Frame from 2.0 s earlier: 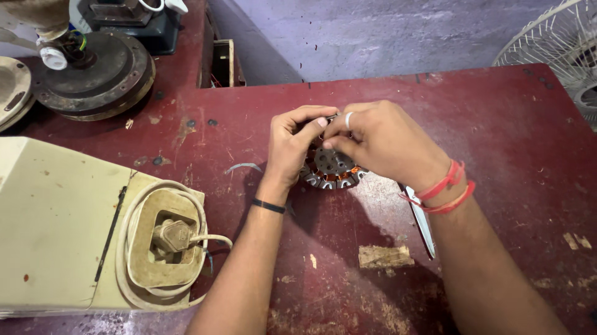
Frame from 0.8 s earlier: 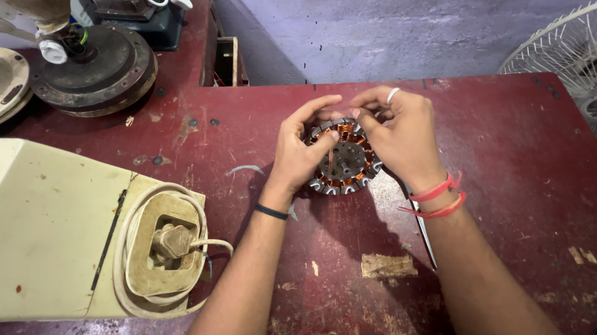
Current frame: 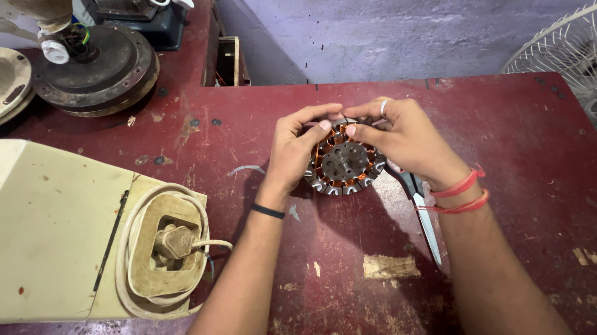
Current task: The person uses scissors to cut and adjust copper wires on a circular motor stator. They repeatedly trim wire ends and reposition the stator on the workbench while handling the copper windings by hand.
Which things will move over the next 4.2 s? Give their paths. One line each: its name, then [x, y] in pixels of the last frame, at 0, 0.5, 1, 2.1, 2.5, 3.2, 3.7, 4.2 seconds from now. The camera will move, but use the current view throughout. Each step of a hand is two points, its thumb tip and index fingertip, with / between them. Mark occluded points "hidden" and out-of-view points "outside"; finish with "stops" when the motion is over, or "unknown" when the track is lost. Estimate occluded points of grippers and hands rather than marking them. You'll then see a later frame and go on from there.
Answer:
thin copper wire strand: [316, 158] [351, 177] [333, 164] [328, 170] [331, 171] [328, 192] [327, 192] [379, 187]
left hand: [328, 124]/[337, 107] [336, 125]/[338, 119] [330, 116]/[338, 117] [328, 130]/[322, 121] [342, 139]/[338, 127] [345, 155]/[341, 151] [360, 150]/[353, 174] [398, 136]/[362, 164]
right hand: [351, 131]/[344, 117] [354, 134]/[345, 114] [355, 133]/[349, 113] [360, 133]/[352, 118] [361, 132]/[351, 124] [358, 137]/[346, 117] [361, 133]/[349, 122] [368, 140]/[350, 119]

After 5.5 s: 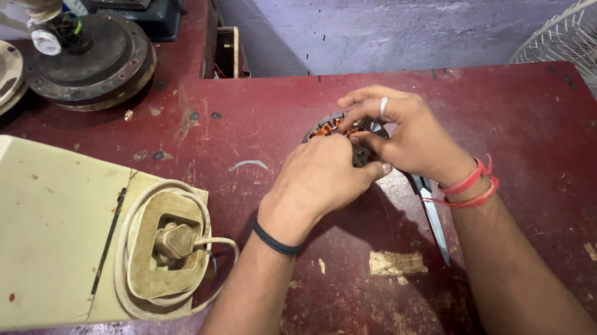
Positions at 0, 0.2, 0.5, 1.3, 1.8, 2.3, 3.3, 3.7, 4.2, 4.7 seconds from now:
circular motor stator with copper windings: [347, 148] [348, 148] [351, 150] [354, 152] stops
thin copper wire strand: [353, 138] [363, 203] [348, 153] [341, 196] [342, 204] [349, 200] [338, 197] [332, 215] [349, 137] [348, 139]
left hand: [381, 172]/[355, 164] [362, 173]/[351, 172] [341, 177]/[345, 190] [354, 119]/[348, 154] [345, 125]/[344, 158] [362, 145]/[355, 167] [345, 134]/[338, 167] [353, 132]/[344, 167] [353, 156]/[340, 163] [350, 165]/[348, 172]
right hand: [359, 140]/[346, 126] [361, 142]/[338, 130] [359, 140]/[349, 126] [365, 123]/[355, 108] [359, 131]/[348, 114] [370, 130]/[359, 114] [364, 131]/[353, 118] [361, 131]/[351, 120] [359, 134]/[352, 117] [356, 134]/[356, 108]

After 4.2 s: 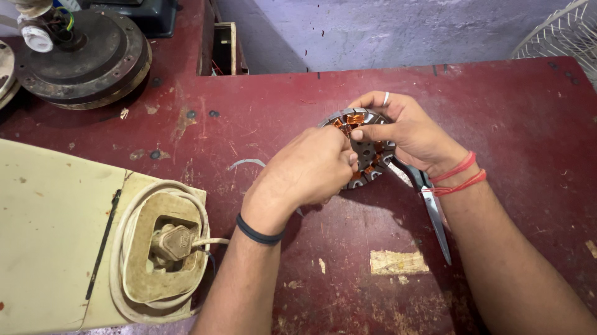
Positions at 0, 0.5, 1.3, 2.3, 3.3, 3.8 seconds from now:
thin copper wire strand: [348, 136] [347, 138] [354, 138] hidden [341, 205] [344, 206]
left hand: [352, 155]/[338, 163] [349, 165]/[347, 171] [363, 182]/[353, 192] [340, 113]/[343, 148] [346, 140]/[342, 165] [341, 122]/[344, 161]
right hand: [358, 133]/[351, 115] [355, 133]/[355, 106] [361, 116]/[354, 110] [366, 123]/[356, 116] [356, 127]/[347, 108] [357, 120]/[348, 106]

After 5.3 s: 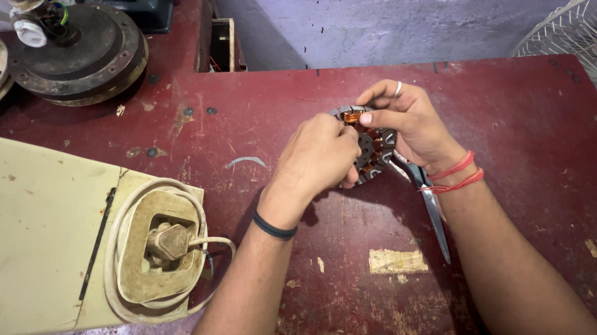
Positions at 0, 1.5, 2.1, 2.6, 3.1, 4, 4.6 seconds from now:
circular motor stator with copper windings: [357, 147] [354, 144] [347, 144] [347, 147] [345, 141] [346, 148] [345, 146]
thin copper wire strand: hidden [352, 141] [369, 156] [397, 182] [372, 144] [345, 151] hidden
left hand: [350, 134]/[351, 161] [357, 164]/[352, 172] [403, 219]/[389, 233] [447, 300]/[443, 325] [424, 225]/[426, 257] [350, 106]/[348, 104] [346, 114]/[346, 100]
right hand: [366, 117]/[362, 103] [357, 128]/[349, 113] [354, 121]/[346, 110] [356, 119]/[347, 112] [353, 117]/[342, 112] [368, 115]/[370, 102] outside/[334, 310]

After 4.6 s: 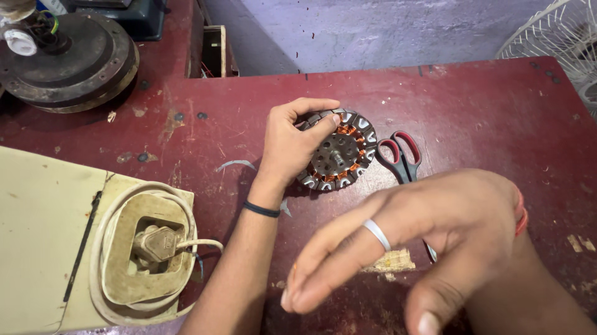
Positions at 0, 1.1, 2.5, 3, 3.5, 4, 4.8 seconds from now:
thin copper wire strand: hidden [375, 185] [336, 199] [378, 185] [360, 194] [356, 189] [379, 102]
left hand: [336, 118]/[336, 105] [338, 117]/[338, 106] [326, 112]/[336, 105] [337, 120]/[338, 108] [341, 123]/[338, 108] [343, 124]/[340, 98] [350, 123]/[342, 85]
right hand: outside/[319, 306] outside/[540, 334] [346, 141]/[335, 121] [374, 133]/[363, 127] [359, 100]/[347, 89] [367, 134]/[372, 131] [392, 111]/[401, 119]

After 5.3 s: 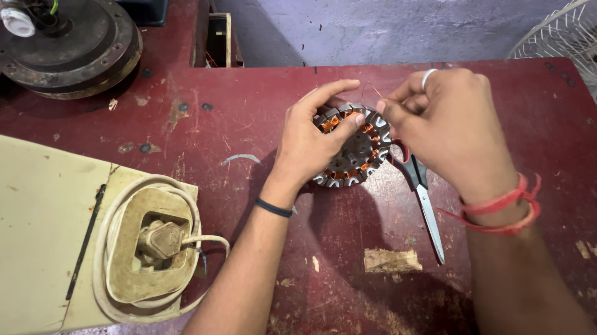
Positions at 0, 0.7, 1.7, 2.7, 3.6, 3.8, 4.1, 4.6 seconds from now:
thin copper wire strand: [382, 100] [352, 125] [349, 141] [325, 192] [328, 186] [325, 184] [328, 180] [326, 185]
left hand: [361, 119]/[356, 82] [327, 110]/[348, 102] [333, 107]/[345, 99] [352, 121]/[353, 98] [341, 119]/[348, 103] [338, 117]/[345, 104] [336, 113]/[342, 104] [347, 116]/[342, 111]
right hand: [387, 102]/[390, 106] [358, 115]/[355, 107] [364, 150]/[364, 149] [347, 130]/[343, 130] [357, 123]/[355, 94] [358, 121]/[355, 89] [358, 114]/[357, 84] [354, 111]/[365, 92]

